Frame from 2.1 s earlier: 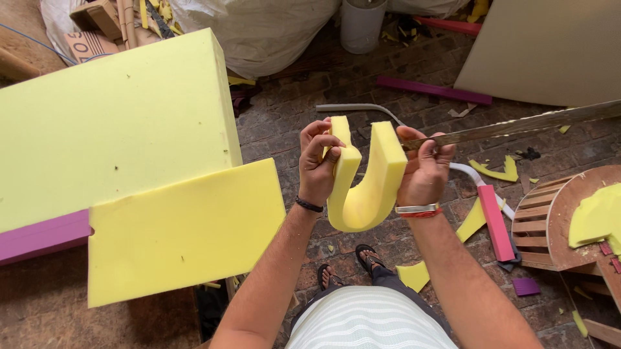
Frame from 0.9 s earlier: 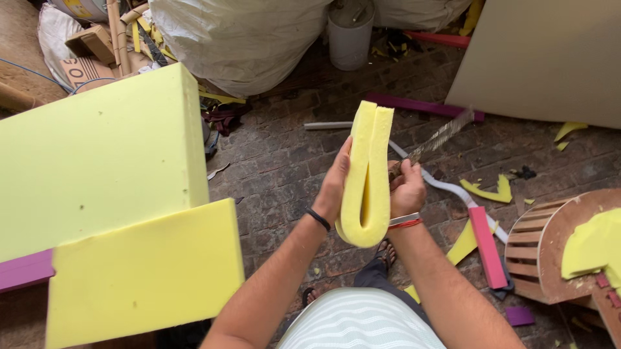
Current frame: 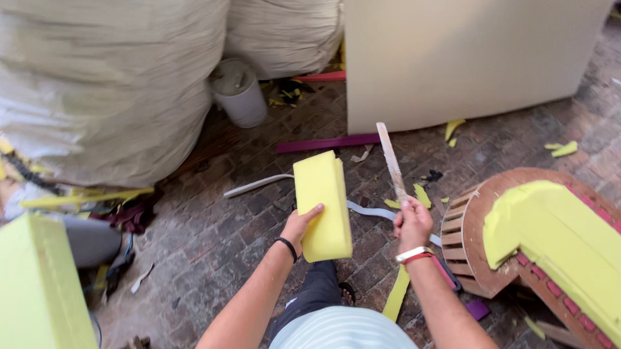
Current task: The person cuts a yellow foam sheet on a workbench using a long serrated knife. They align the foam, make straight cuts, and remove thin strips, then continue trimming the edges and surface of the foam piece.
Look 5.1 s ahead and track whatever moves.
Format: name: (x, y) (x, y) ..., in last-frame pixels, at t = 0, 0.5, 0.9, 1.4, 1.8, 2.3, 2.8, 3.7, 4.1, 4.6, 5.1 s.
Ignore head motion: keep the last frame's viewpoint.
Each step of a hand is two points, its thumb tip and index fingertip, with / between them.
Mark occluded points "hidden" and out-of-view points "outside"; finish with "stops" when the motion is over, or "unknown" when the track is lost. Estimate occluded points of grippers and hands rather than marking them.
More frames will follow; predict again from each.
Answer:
long serrated knife: (391, 165) (416, 162) (277, 175) outside outside outside outside outside outside outside outside
wide yellow foam offcut: (323, 206) (312, 188) stops
left hand: (320, 206)/(321, 208) (355, 192)/(355, 187) (249, 282)/(249, 279) outside outside outside outside outside outside outside outside
right hand: (405, 203)/(403, 199) (421, 202)/(415, 196) (301, 207)/(296, 202) outside outside outside outside outside outside outside outside

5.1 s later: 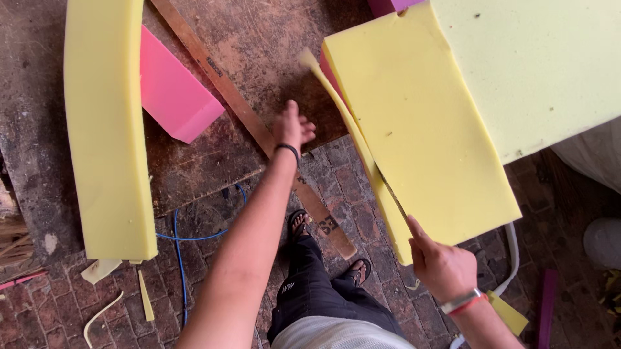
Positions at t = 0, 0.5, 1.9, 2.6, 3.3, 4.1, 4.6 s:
long serrated knife: (393, 196) (399, 212) (464, 291) outside (503, 124) (381, 182) (397, 191)
long thin yellow foam strip: (361, 150) (358, 159) (372, 176) (467, 346) stops
left hand: (293, 100)/(302, 111) (353, 148)/(350, 153) (385, 174)/(381, 179) (577, 340)/(572, 322) (478, 172)/(474, 168) (381, 200)/(381, 206) (399, 202)/(398, 210)
right hand: (413, 243)/(409, 221) (420, 253)/(414, 226) (463, 336)/(473, 314) outside (527, 193)/(518, 175) (435, 178)/(421, 171) (461, 176)/(441, 172)

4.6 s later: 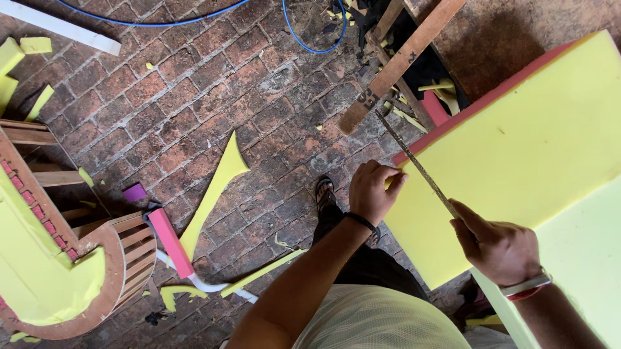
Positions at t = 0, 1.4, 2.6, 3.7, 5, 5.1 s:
long serrated knife: (419, 167) (441, 202) (460, 233) (500, 299) (590, 264) (609, 256)
short yellow foam offcut: hidden (413, 212) (397, 204) (363, 211) (352, 286) (357, 283)
left hand: (404, 175)/(395, 176) (386, 155)/(378, 156) (364, 152)/(358, 153) (337, 169)/(333, 169) (347, 259)/(374, 206) (346, 254)/(367, 185)
right hand: (456, 225)/(455, 204) (476, 248)/(469, 228) (513, 280)/(500, 268) (538, 343)/(527, 327) (455, 259)/(432, 250) (468, 257)/(442, 247)

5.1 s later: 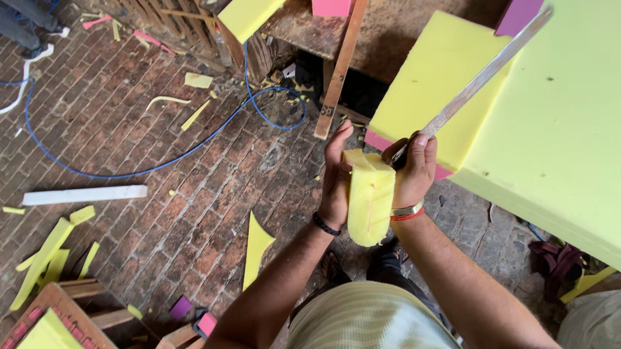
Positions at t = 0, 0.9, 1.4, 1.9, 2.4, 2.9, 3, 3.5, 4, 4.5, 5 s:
long serrated knife: (480, 80) (529, 117) (516, 114) (499, 59) (491, 53) (487, 96) (483, 101) (453, 148) (454, 228) (513, 88) (493, 82)
short yellow foam offcut: (370, 199) (308, 302) hidden hidden hidden hidden hidden hidden hidden hidden hidden
left hand: (345, 167)/(341, 131) (316, 282)/(288, 272) (393, 143)/(380, 125) (472, 81)/(462, 50) (471, 83)/(462, 53) (449, 115)/(445, 86) (443, 121)/(439, 94) (450, 106)/(448, 83) (452, 107)/(454, 81) (453, 103)/(446, 74) (452, 96)/(444, 67)
right hand: (424, 136)/(408, 144) (505, 161)/(494, 162) (509, 158)/(512, 140) (507, 101)/(504, 93) (494, 105)/(498, 89) (477, 135)/(479, 124) (470, 141)/(476, 128) (426, 204)/(437, 188) (428, 281)/(449, 265) (507, 131)/(511, 116) (496, 111)/(497, 95)

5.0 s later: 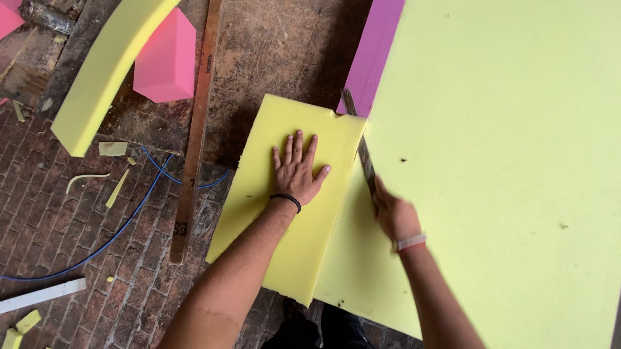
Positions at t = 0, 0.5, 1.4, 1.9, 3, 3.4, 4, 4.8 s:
long serrated knife: (363, 150) (357, 162) (346, 195) (338, 235) (377, 288) (379, 191) (335, 121) (327, 153)
left hand: (327, 167)/(313, 135) (327, 168)/(312, 136) (326, 165)/(312, 133) (328, 181)/(321, 146) (359, 204)/(352, 187) (369, 135)/(355, 103) (325, 138)/(319, 134) (284, 152)/(278, 150)
right hand: (371, 185)/(371, 163) (364, 186)/(363, 168) (352, 225)/(352, 206) (337, 266)/(342, 246) outside/(356, 341) (370, 240)/(373, 234) (355, 183)/(354, 162) (351, 215)/(348, 191)

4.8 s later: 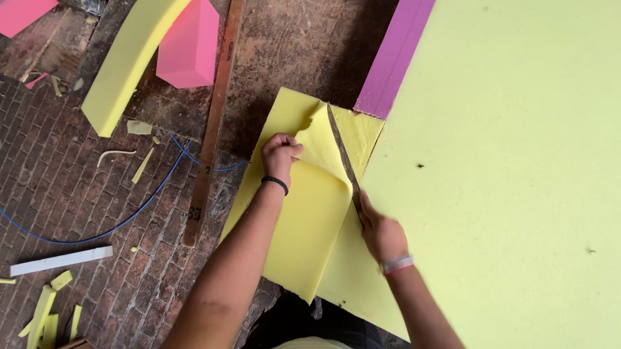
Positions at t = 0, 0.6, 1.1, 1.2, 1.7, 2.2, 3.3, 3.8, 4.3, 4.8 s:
long serrated knife: (342, 150) (345, 232) (338, 258) (315, 296) (304, 283) (298, 278) (370, 239) (399, 177) (392, 165) (391, 115)
yellow foam sheet: (301, 194) (303, 190) (302, 183) (301, 186) (305, 190) (306, 188) (311, 184) (308, 190) (308, 201) (308, 199)
left hand: (299, 146)/(293, 143) (336, 141)/(299, 112) (355, 185)/(354, 147) (353, 183)/(356, 148) (354, 180)/(355, 151) (351, 174)/(342, 165) (334, 175)/(328, 166) (354, 115)/(359, 89) (324, 133)/(321, 133) (314, 138)/(312, 133)
right hand: (361, 215)/(360, 191) (348, 262)/(352, 239) (326, 293)/(336, 274) (306, 316)/(322, 294) (291, 304)/(310, 290) (288, 290)/(305, 274) (338, 305)/(355, 288) (388, 230)/(402, 213) (392, 220)/(396, 206) (408, 171)/(408, 159)

